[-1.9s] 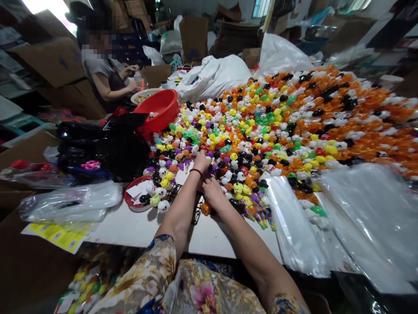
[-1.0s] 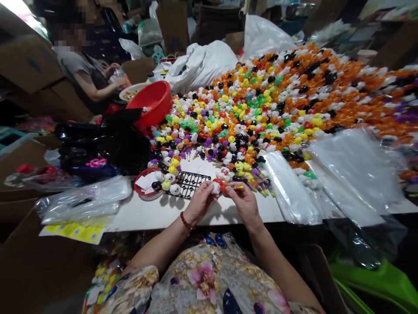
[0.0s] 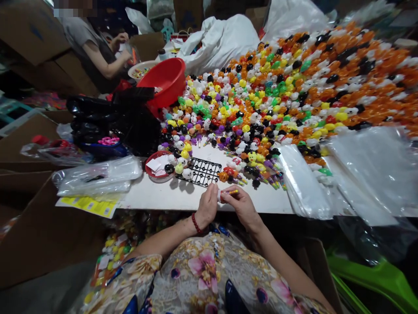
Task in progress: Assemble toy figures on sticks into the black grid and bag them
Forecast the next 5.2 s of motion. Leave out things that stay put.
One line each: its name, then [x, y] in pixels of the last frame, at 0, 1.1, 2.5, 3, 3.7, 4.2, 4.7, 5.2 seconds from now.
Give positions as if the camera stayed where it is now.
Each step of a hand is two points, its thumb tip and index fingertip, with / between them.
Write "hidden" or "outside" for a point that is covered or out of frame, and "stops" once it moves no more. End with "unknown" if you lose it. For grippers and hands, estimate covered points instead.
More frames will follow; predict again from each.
white and red figure stick: [219, 196] [212, 193] [193, 169] [205, 170] [220, 172] [199, 160] [205, 153] [199, 160]
left hand: [219, 184]/[218, 194] [213, 194]/[211, 191] [186, 170]/[193, 156] [193, 176]/[198, 160] [193, 174]/[198, 162] [192, 173]/[197, 160] stops
right hand: [223, 192]/[224, 193] [219, 199]/[214, 198] [196, 165]/[193, 162] [193, 165]/[187, 159] [220, 183]/[217, 185] [195, 171]/[193, 168] [194, 165]/[194, 165] [195, 170]/[193, 166]

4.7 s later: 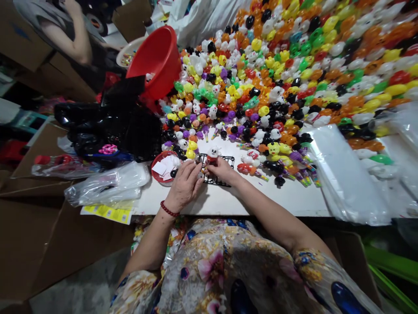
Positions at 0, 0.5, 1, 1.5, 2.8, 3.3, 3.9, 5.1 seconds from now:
white and red figure stick: [214, 152] [208, 161] [205, 170] hidden [203, 168] stops
red-orange pumpkin stick: [242, 168] [242, 168] [242, 168] [242, 168] [242, 168] [242, 168] [242, 168] [223, 157]
left hand: [201, 179]/[204, 163] [200, 178]/[204, 162] [204, 179]/[208, 163] [207, 176]/[211, 164] [198, 171]/[204, 162] [201, 171]/[206, 158] [192, 157]/[201, 155] [193, 161]/[204, 160]
right hand: [203, 166]/[203, 164] [204, 170]/[202, 166] [204, 176]/[198, 170] [202, 175]/[199, 171] [209, 156]/[203, 156] [202, 157]/[196, 157] [255, 176]/[252, 175] [209, 164]/[209, 164]

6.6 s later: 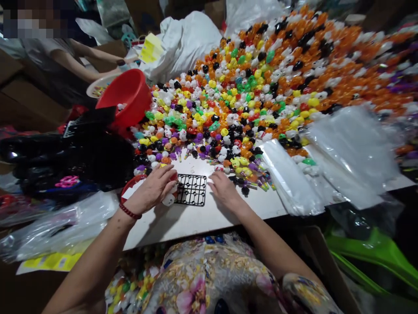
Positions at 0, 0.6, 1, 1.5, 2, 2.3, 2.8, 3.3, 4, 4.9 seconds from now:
yellow figure stick: [236, 162] [236, 162] [236, 162] [238, 161] [222, 160] [191, 170] [175, 178] [173, 176] hidden hidden
white ghost figure stick: [219, 168] [219, 168] [219, 168] [219, 168] [219, 168] [219, 168] [219, 168] [219, 168] [219, 168] [183, 172]
small orange figure stick: hidden [225, 163] [222, 180] [221, 192] stops
left hand: [175, 182]/[178, 175] [179, 186]/[179, 184] [179, 187]/[181, 182] [176, 183]/[179, 180] [174, 183]/[178, 182] [171, 186]/[177, 185] [173, 186]/[178, 183] [174, 185]/[177, 183] [176, 184]/[177, 182] [175, 182]/[177, 178]
right hand: [209, 181]/[205, 179] [225, 165]/[225, 164] [226, 179]/[224, 176] [235, 171]/[235, 171] [231, 169]/[226, 164] [201, 171]/[200, 171] [175, 172]/[172, 170] [174, 174]/[169, 175] [230, 180]/[226, 181] [180, 178]/[181, 176]

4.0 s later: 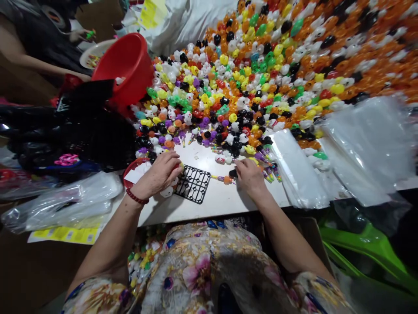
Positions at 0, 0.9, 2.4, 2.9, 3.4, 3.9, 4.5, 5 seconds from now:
white ghost figure stick: [220, 160] [190, 157] [177, 159] [174, 151] stops
black figure stick: [233, 174] [233, 174] [233, 174] [233, 174] [233, 174] [231, 164] [199, 171] [193, 173]
left hand: [181, 169]/[182, 167] [179, 167]/[181, 164] [160, 171]/[164, 154] [184, 216]/[186, 203] [195, 195]/[195, 181] [192, 192]/[193, 180] [190, 191]/[190, 179] [190, 189]/[191, 177]
right hand: [236, 169]/[231, 169] [183, 163]/[185, 161] [188, 168]/[183, 164] [214, 196]/[208, 192] [248, 177]/[246, 170] [236, 174]/[232, 172] [192, 183]/[197, 180] [184, 180]/[188, 177]

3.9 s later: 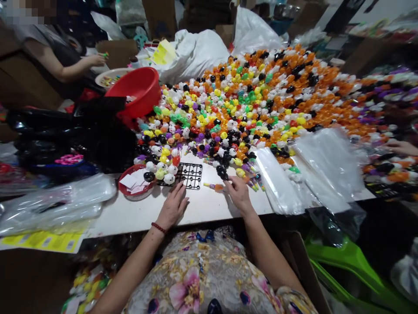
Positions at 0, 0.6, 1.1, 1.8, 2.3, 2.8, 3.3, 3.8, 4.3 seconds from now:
black figure stick: [221, 172] [194, 176] [188, 176] [181, 177] [179, 180] [179, 181] [179, 181] hidden hidden
purple figure stick: hidden hidden hidden hidden hidden hidden [211, 171] [180, 176] hidden
left hand: [185, 197]/[186, 186] [183, 196]/[184, 185] [183, 195]/[185, 183] [183, 195]/[185, 186] [182, 196]/[186, 188] [181, 197]/[185, 188] [170, 199]/[173, 191] [178, 188]/[184, 180] [180, 185]/[182, 169]
right hand: [225, 180]/[222, 179] [186, 186]/[190, 186] [179, 184]/[182, 183] [180, 185]/[178, 182] [178, 186]/[175, 185] [249, 175]/[246, 173] [216, 173]/[214, 172] [180, 169]/[182, 175] [178, 172]/[173, 171]

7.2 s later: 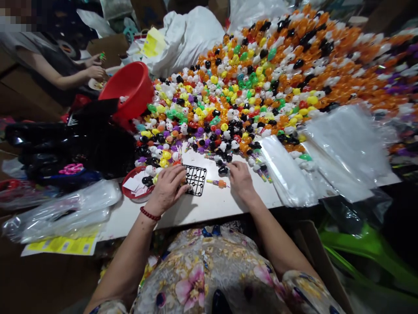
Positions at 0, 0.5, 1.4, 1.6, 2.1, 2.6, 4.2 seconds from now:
black and white figure stick: [223, 170] [205, 165] hidden hidden hidden hidden hidden
orange pumpkin stick: hidden hidden hidden hidden [248, 152] [195, 162] [183, 168]
left hand: [187, 184]/[188, 172] [183, 177]/[186, 169] stops
right hand: [228, 172]/[220, 166] [220, 170]/[216, 170] [185, 171]/[177, 170] [206, 164]/[201, 160] [244, 158]/[245, 162] [186, 172]/[187, 169] [368, 206]/[382, 199]

